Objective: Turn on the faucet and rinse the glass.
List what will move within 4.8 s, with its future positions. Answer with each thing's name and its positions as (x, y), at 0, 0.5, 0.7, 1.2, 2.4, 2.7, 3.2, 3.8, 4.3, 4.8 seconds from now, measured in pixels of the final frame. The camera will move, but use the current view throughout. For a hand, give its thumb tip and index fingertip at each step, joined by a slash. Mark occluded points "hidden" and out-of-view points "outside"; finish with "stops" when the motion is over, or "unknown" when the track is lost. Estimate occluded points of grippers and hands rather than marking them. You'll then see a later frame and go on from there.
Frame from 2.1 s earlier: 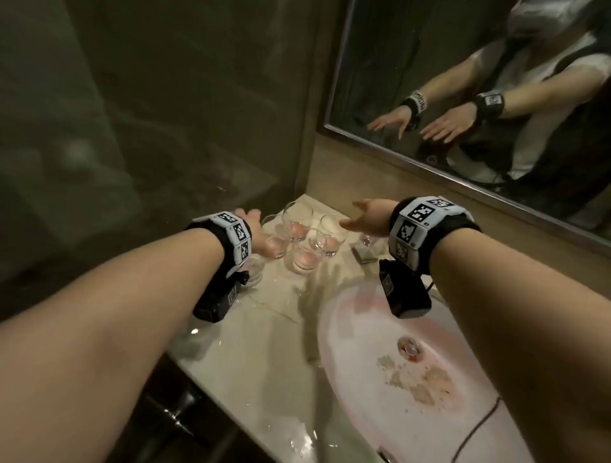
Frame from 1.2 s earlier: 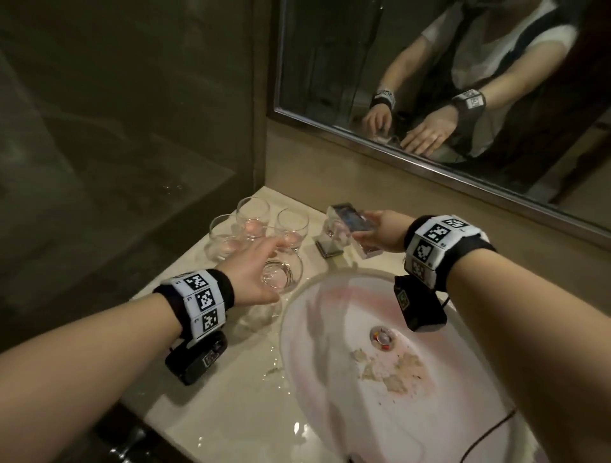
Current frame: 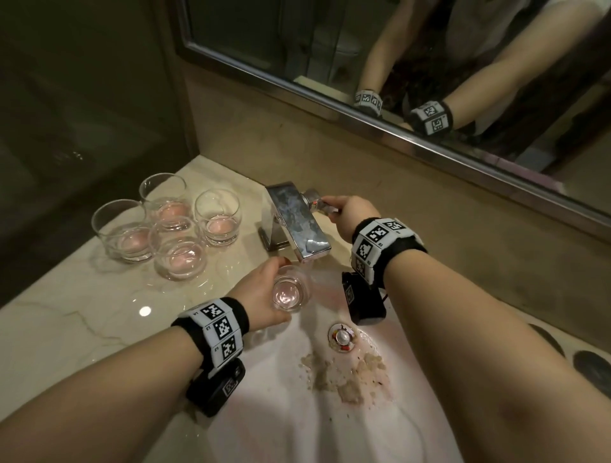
clear drinking glass: (290, 287) (294, 284) (300, 291) (309, 301) (303, 286) (308, 282) (305, 284) (306, 284) (305, 280) (304, 287)
left hand: (293, 315)/(283, 257) (308, 315)/(289, 259) (315, 322)/(292, 267) (315, 329)/(293, 280) (298, 296)/(300, 288) (295, 283)/(303, 276) (299, 288)/(304, 276) (298, 288)/(304, 275) (297, 288)/(303, 270) (298, 288)/(299, 278)
right hand: (336, 214)/(322, 200) (331, 275)/(332, 231) (300, 331)/(302, 280) (312, 334)/(321, 279) (315, 271)/(319, 267) (302, 284)/(319, 264) (302, 277)/(316, 267) (304, 291)/(316, 266) (304, 281)/(321, 258) (299, 268)/(310, 271)

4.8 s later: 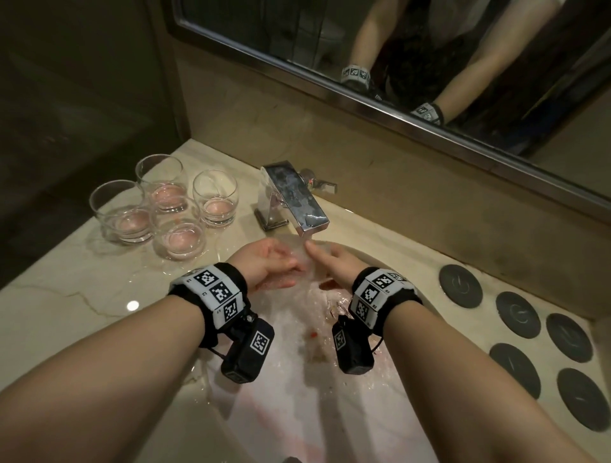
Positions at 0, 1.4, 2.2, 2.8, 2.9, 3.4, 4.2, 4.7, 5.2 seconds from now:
clear drinking glass: (304, 261) (305, 267) (305, 258) (318, 264) (319, 261) (291, 263) (300, 265) (298, 263) (315, 268)
left hand: (297, 262)/(297, 254) (297, 282)/(292, 258) (292, 280)/(288, 256) (301, 272)/(304, 276) (295, 272)/(302, 282) (284, 273)/(288, 271) (288, 264)/(292, 251) (291, 270)/(292, 258) (307, 274)/(310, 269)
right hand: (298, 243)/(307, 249) (311, 293)/(311, 238) (303, 286)/(316, 236) (312, 279)/(328, 233) (313, 271)/(324, 238) (289, 258)/(304, 246) (300, 243)/(299, 258) (304, 240)/(300, 261) (309, 294)/(313, 259)

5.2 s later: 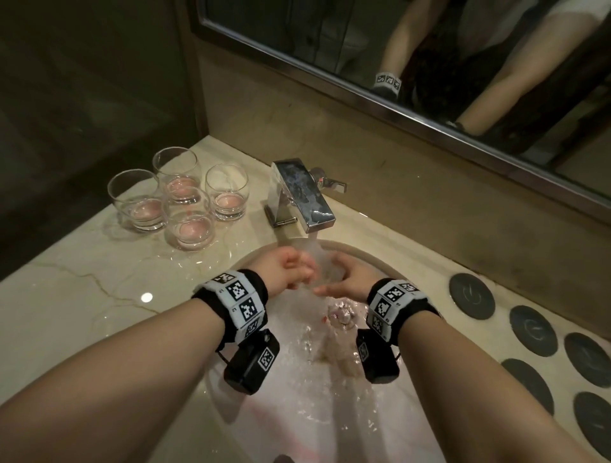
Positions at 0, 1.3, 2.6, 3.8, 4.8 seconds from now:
clear drinking glass: (320, 265) (330, 273) (132, 260) (73, 254) (73, 254)
clear drinking glass: (188, 220) (188, 220) (188, 220) (210, 205) (310, 259)
left hand: (311, 271)/(315, 266) (318, 281)/(319, 279) (104, 262)/(101, 272) (194, 236)/(205, 213) (305, 273)/(308, 262)
right hand: (312, 292)/(319, 257) (328, 298)/(333, 253) (123, 294)/(156, 227) (230, 275)/(234, 259) (292, 284)/(318, 257)

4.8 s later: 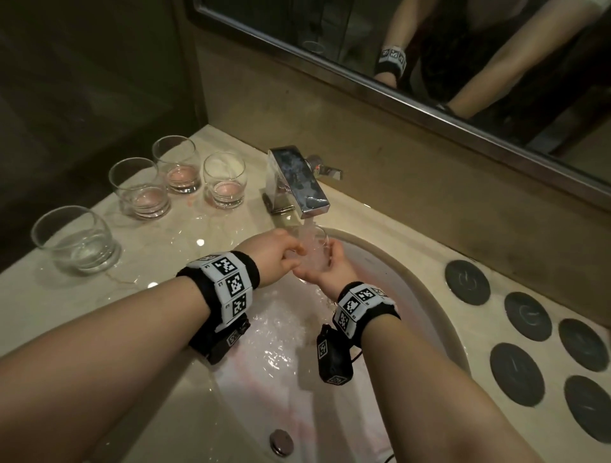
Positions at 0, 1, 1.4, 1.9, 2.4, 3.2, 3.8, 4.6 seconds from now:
clear drinking glass: (310, 248) (320, 245) (314, 246) (317, 247) (327, 244) (316, 241) (318, 243) (309, 242)
left hand: (301, 258)/(304, 248) (286, 255)/(287, 244) (288, 255)/(288, 243) (292, 252)/(293, 240) (298, 253)/(297, 239) (291, 248)/(291, 234) (304, 251)/(297, 245) (298, 248)/(299, 233)
right hand: (288, 270)/(315, 244) (313, 270)/(340, 233) (301, 270)/(326, 233) (310, 276)/(331, 231) (325, 274)/(343, 230) (308, 268)/(330, 229) (307, 271)/(325, 232) (303, 242)/(309, 227)

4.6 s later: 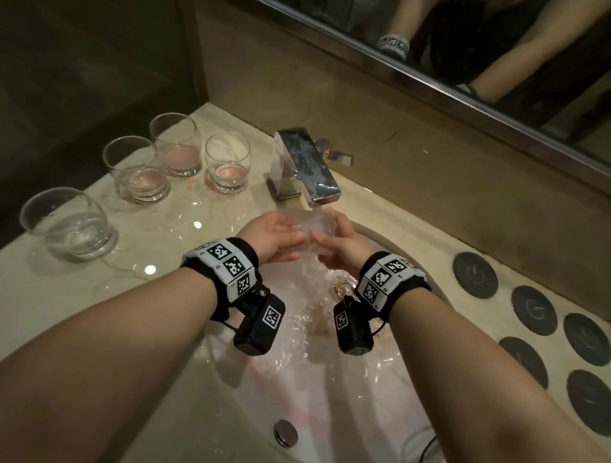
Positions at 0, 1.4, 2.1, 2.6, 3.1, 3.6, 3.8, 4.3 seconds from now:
clear drinking glass: (311, 229) (306, 230) (312, 232) (322, 240) (318, 237) (334, 247) (332, 251) (248, 241)
left hand: (305, 238)/(306, 221) (292, 243)/(289, 230) (305, 239)/(311, 228) (319, 249)/(316, 237) (308, 245)/(303, 231) (314, 260)/(307, 250) (315, 266)/(309, 262) (241, 236)/(238, 247)
right hand: (310, 231)/(316, 216) (305, 227)/(327, 219) (322, 205)/(314, 227) (313, 264)/(328, 229) (318, 268)/(331, 227) (357, 266)/(337, 218) (363, 246)/(327, 213) (251, 278)/(266, 215)

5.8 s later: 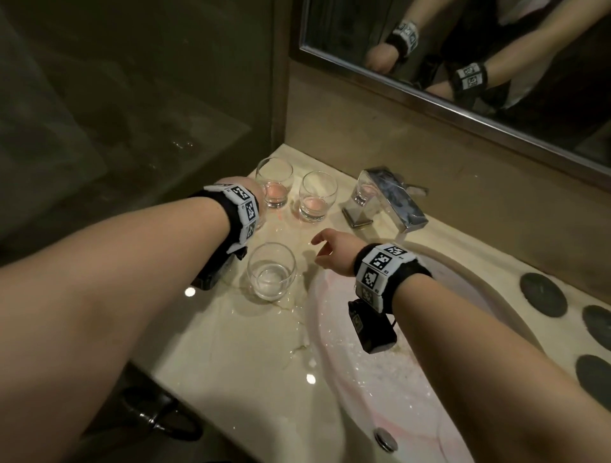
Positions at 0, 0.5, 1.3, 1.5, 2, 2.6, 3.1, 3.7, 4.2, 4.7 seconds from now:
clear drinking glass: hidden (267, 183) (390, 260) (389, 259) (393, 258) (411, 262) (393, 255) (393, 260) (405, 270) (390, 263)
right hand: (317, 258)/(313, 242) (301, 241)/(312, 214) (375, 287)/(395, 249) (377, 284)/(398, 244) (391, 286)/(404, 244) (441, 288)/(435, 245) (395, 280)/(408, 241) (398, 287)/(406, 242) (435, 292)/(427, 250) (400, 288)/(407, 249)

